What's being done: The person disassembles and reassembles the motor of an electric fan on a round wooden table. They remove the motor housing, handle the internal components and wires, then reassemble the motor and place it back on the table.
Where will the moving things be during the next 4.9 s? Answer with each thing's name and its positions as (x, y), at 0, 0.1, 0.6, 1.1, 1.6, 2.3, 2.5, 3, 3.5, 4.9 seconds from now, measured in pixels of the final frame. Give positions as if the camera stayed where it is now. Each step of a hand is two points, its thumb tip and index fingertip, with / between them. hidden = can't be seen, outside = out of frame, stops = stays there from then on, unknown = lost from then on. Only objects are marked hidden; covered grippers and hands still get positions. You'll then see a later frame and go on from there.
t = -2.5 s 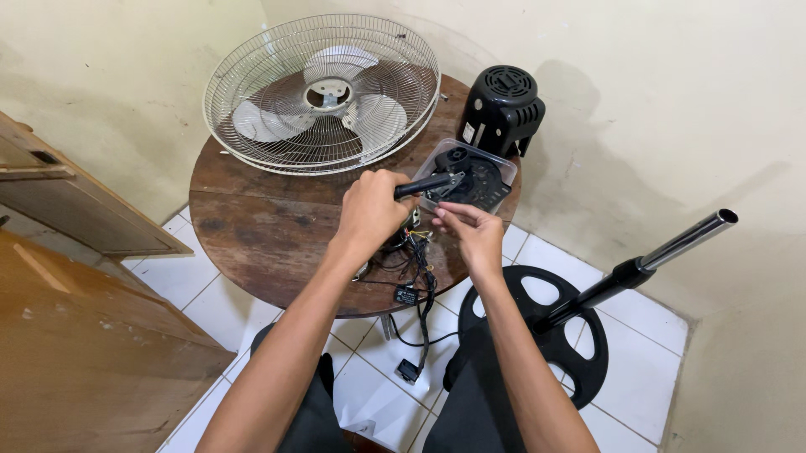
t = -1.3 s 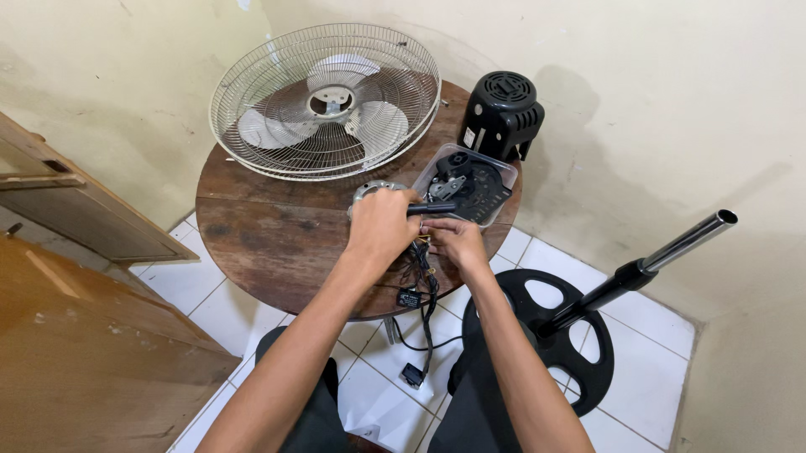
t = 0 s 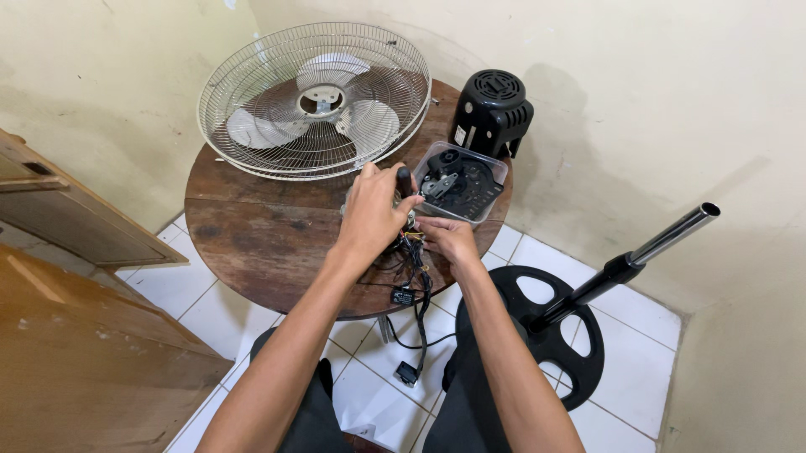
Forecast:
left hand: (422, 202)/(408, 191) (424, 203)/(410, 193) (425, 206)/(409, 194) (424, 207)/(404, 186) (426, 202)/(400, 182) (424, 212)/(408, 193) (432, 181)/(397, 188) (420, 184)/(434, 156) (411, 174)/(422, 146) (416, 169)/(429, 148)

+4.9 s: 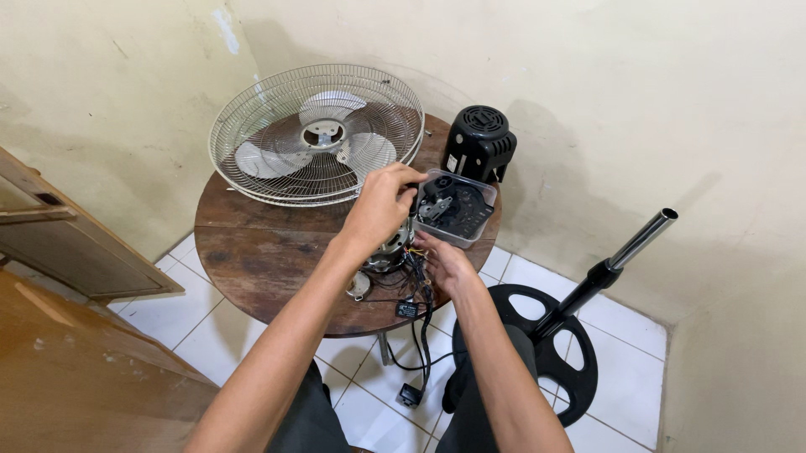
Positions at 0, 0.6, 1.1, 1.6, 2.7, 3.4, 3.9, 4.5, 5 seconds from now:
left hand: (417, 190)/(427, 171) (413, 195)/(419, 175) (408, 198)/(418, 178) (404, 198)/(414, 180) (414, 200)/(425, 186) (417, 207)/(429, 191) (415, 206)/(418, 194) (413, 201)/(417, 183) (420, 210)/(420, 192)
right hand: (419, 241)/(416, 231) (428, 237)/(416, 232) (427, 243)/(416, 231) (425, 249)/(417, 232) (424, 250)/(418, 233) (422, 247)/(416, 235) (419, 232)/(415, 241) (390, 238)/(400, 248) (392, 246)/(416, 265)

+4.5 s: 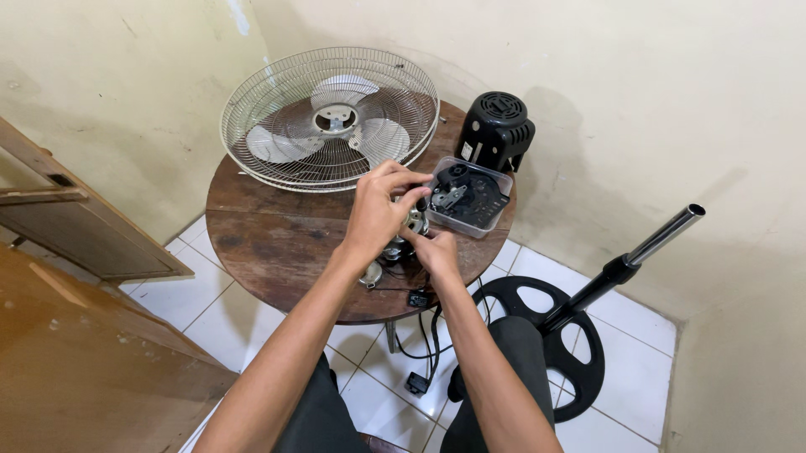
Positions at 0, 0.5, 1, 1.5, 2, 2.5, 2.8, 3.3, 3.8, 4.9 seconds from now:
left hand: (426, 190)/(430, 172) (432, 200)/(433, 182) (428, 205)/(443, 183) (434, 200)/(435, 184) (439, 207)/(445, 188) (425, 207)/(442, 188) (433, 201)/(430, 176) (428, 204)/(453, 188) (441, 197)/(441, 177) (425, 183)/(429, 205)
right hand: (400, 228)/(409, 238) (401, 236)/(425, 256) (405, 237)/(414, 247) (412, 239)/(419, 244) (412, 242)/(414, 241) (409, 244)/(420, 242) (413, 243)/(421, 241) (411, 244)/(419, 241) (411, 244)/(419, 241) (419, 251)/(420, 240)

